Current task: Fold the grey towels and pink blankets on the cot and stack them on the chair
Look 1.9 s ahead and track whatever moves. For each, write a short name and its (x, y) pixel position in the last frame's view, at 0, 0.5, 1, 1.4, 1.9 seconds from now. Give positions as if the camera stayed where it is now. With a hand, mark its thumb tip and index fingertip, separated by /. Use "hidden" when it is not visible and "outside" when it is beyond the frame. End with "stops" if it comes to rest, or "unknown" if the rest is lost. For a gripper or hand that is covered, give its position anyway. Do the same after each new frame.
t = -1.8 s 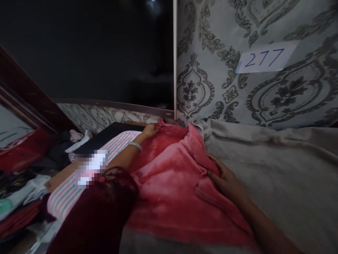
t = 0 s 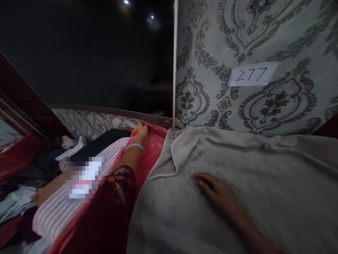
pink fleece blanket: (148, 159) (147, 160) (124, 174) (116, 194) (122, 198)
left hand: (147, 127)/(146, 122) (153, 134)/(151, 128) (159, 159)/(159, 151) outside/(103, 227) (114, 183)/(121, 183)
right hand: (199, 181)/(193, 178) (199, 181)/(193, 179) (201, 184)/(196, 181) (200, 183)/(195, 179) (243, 236)/(229, 219)

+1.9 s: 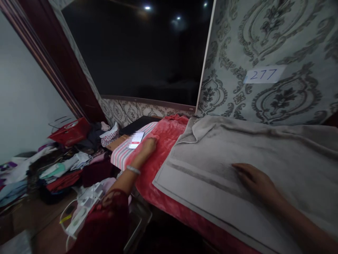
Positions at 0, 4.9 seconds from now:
pink fleece blanket: (158, 152) (162, 128)
grey towel: (248, 173) (254, 185)
left hand: (155, 142)/(157, 144) (193, 125)/(189, 124)

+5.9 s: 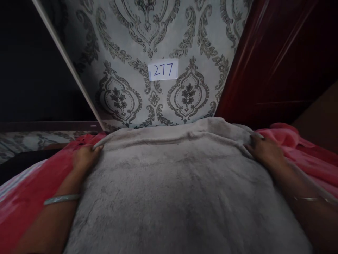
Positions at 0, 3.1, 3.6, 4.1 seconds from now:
grey towel: (182, 180) (182, 212) (185, 213) (185, 210)
right hand: (245, 144)/(252, 140) outside unknown

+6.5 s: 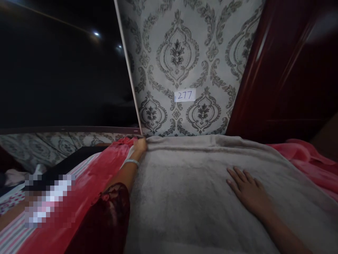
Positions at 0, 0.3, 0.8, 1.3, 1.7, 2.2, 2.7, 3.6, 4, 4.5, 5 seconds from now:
grey towel: (203, 190) (199, 193) (199, 192) (199, 191) (199, 193) (201, 201) (201, 201) (194, 186) (194, 183) (194, 184) (191, 181)
left hand: (146, 143)/(147, 140) (165, 171)/(166, 171) (164, 159)/(161, 160) (152, 144)/(148, 134) (150, 146)/(145, 141) (159, 172)/(158, 161) (150, 166)/(147, 159) (195, 177)/(194, 165) unknown
right hand: (228, 181)/(227, 170) (228, 181)/(227, 170) (228, 180)/(227, 170) (229, 180)/(228, 170) (229, 180)/(228, 170) (229, 179)/(228, 169) (298, 197)/(300, 187) (234, 134)/(240, 137) (240, 131)/(240, 127) (228, 140)/(226, 134) (205, 136)/(204, 133)

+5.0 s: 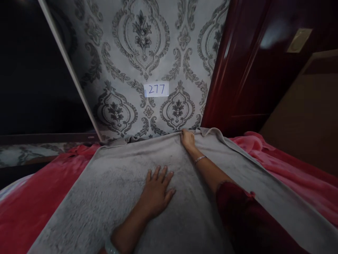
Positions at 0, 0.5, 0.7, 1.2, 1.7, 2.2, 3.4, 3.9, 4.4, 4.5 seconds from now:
grey towel: (169, 190) (170, 192) (170, 192) (172, 191) (171, 190) (170, 184) (177, 203) stops
left hand: (174, 190)/(174, 173) (174, 189)/(172, 171) (173, 186)/(171, 170) (173, 186)/(171, 170) (173, 187)/(172, 170) (171, 188)/(173, 171) (174, 187)/(168, 168) (131, 190)/(128, 175) (105, 239)/(107, 208) outside/(128, 229)
right hand: (181, 136)/(180, 133) (176, 155)/(174, 146) (188, 150)/(186, 145) (224, 139)/(224, 131) (219, 141)/(218, 137) (207, 138)/(211, 135) (210, 171)/(205, 159) (257, 187)/(256, 175) (280, 230)/(268, 203) outside/(253, 222)

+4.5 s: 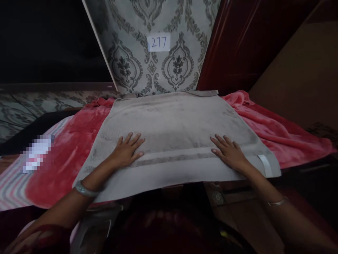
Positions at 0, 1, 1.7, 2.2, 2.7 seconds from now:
grey towel: (170, 134) (170, 134) (161, 134) (168, 129) (168, 129)
left hand: (140, 149)/(141, 137) (136, 185)/(147, 177) unknown
right hand: (215, 147)/(212, 136) (222, 179)/(206, 163) (267, 166)/(257, 153) (256, 146)/(244, 134) (180, 129)/(177, 121)

